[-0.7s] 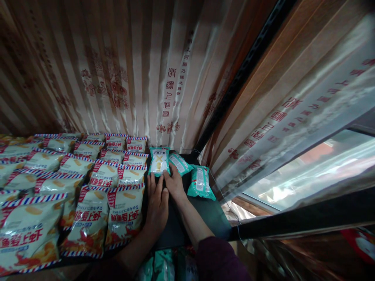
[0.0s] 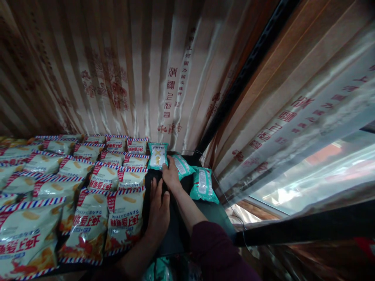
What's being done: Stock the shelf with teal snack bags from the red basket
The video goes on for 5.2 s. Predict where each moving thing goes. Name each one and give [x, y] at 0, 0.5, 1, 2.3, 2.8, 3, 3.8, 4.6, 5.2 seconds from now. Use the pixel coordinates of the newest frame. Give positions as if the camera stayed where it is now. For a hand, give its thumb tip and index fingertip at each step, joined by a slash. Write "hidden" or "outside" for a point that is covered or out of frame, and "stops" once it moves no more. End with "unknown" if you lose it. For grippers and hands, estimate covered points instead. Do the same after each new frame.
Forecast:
teal snack bag: [182, 166] [182, 166] [182, 166] [177, 164] [179, 166] [178, 168] [176, 181] [178, 209] [175, 214]
teal snack bag: [203, 184] [203, 184] [203, 184] [203, 184] [201, 186] [200, 186] [203, 210] [197, 241] [193, 260]
left hand: [165, 192]/[161, 181] [166, 186]/[162, 173] [165, 190]/[162, 178] unknown
right hand: [165, 164]/[166, 155] [164, 164]/[166, 155] [165, 160]/[167, 151] [180, 161]/[179, 153] [182, 175]/[188, 163] [182, 179]/[186, 168] [196, 188]/[199, 178] [190, 243]/[192, 219] [191, 249]/[193, 228]

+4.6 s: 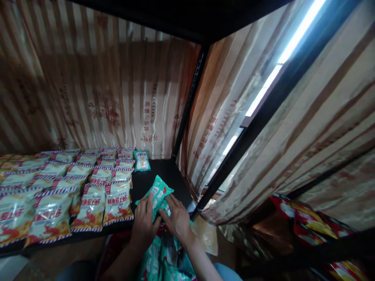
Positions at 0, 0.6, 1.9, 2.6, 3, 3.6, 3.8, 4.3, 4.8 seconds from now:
teal snack bag: [156, 194] [154, 197] [157, 200] [159, 218] [162, 254] [150, 266] stops
teal snack bag: [166, 208] [164, 220] [178, 194] [177, 197] stops
left hand: [156, 213]/[152, 194] [150, 222]/[148, 201] [164, 216]/[153, 200] [164, 242]/[154, 224] outside/[157, 267] outside/[141, 269] outside/[140, 272] outside/[137, 266] [136, 280]/[135, 269]
right hand: [162, 210]/[165, 198] [161, 212]/[165, 202] [176, 190]/[179, 180] [170, 243]/[167, 231] unknown

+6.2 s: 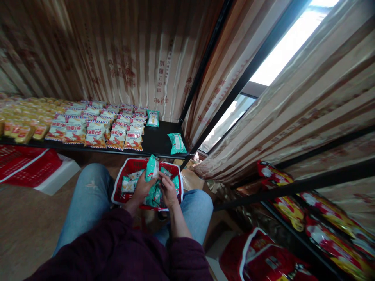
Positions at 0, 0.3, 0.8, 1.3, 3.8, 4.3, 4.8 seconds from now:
teal snack bag: [152, 169] [153, 171] [155, 173] [155, 174] [156, 170] [160, 169] [160, 166]
left hand: [158, 178]/[153, 171] [156, 177]/[153, 171] [156, 175]/[154, 171] [156, 174]/[154, 173] [152, 171]/[154, 172] [152, 176]/[154, 170] [153, 174]/[156, 169]
right hand: [162, 178]/[161, 174] [163, 177]/[162, 172] [160, 179]/[161, 172] [161, 178]/[159, 173] [161, 174]/[162, 170] [164, 174]/[165, 170] [164, 172]/[166, 167]

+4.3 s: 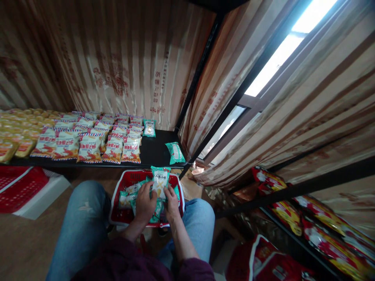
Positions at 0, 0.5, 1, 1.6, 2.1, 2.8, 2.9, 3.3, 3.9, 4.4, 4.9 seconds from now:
teal snack bag: [160, 182] [160, 179] [161, 175] [158, 177] [157, 171] [163, 165] [162, 163] [160, 157] [159, 149] [159, 141] [155, 136]
left hand: [152, 191]/[154, 183] [153, 188]/[155, 182] [156, 185]/[156, 178] [154, 179]/[151, 175] [152, 172]/[151, 170] [157, 167]/[157, 163] [157, 166]/[156, 160] [153, 162]/[152, 155] [156, 154]/[153, 147] [156, 149]/[154, 142] [155, 146]/[155, 141]
right hand: [164, 187]/[164, 182] [164, 185]/[165, 179] [165, 181]/[165, 177] [164, 180]/[163, 177] [162, 180]/[163, 174] [164, 172]/[165, 167] [163, 170]/[165, 165] [161, 163]/[163, 157] [160, 155]/[162, 150] [160, 148]/[162, 143] [158, 142]/[159, 138]

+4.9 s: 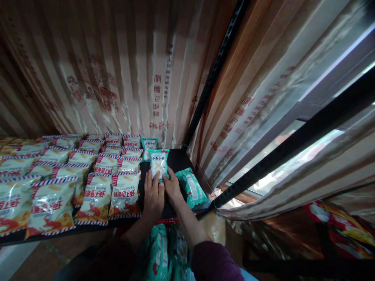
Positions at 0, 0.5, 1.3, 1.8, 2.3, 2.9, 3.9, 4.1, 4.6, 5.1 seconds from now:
teal snack bag: [159, 165] [154, 160] [150, 158] [151, 158] [150, 158] [151, 156] stops
left hand: [160, 183]/[158, 172] [157, 178]/[154, 168] [154, 176]/[152, 167] [154, 176]/[152, 166] [155, 176]/[152, 166] [154, 174]/[151, 166] [155, 174]/[153, 167] [155, 174]/[153, 167] [154, 174]/[150, 165] [152, 172]/[147, 164]
right hand: [163, 174]/[164, 165] [159, 169]/[159, 160] [156, 167]/[156, 159] [156, 165]/[159, 157] unknown

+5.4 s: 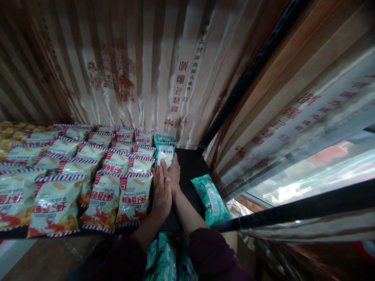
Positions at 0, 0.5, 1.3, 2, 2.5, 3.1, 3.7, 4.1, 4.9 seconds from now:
left hand: [167, 178]/[161, 166] [165, 178]/[160, 166] [170, 185]/[167, 171] [167, 181]/[164, 170] [165, 180]/[163, 168] [182, 238]/[189, 219] outside outside outside
right hand: [163, 161]/[175, 153] [173, 168]/[177, 159] [179, 183]/[180, 173] [173, 173]/[173, 166] [173, 163]/[173, 155] [188, 211]/[181, 199] outside outside outside

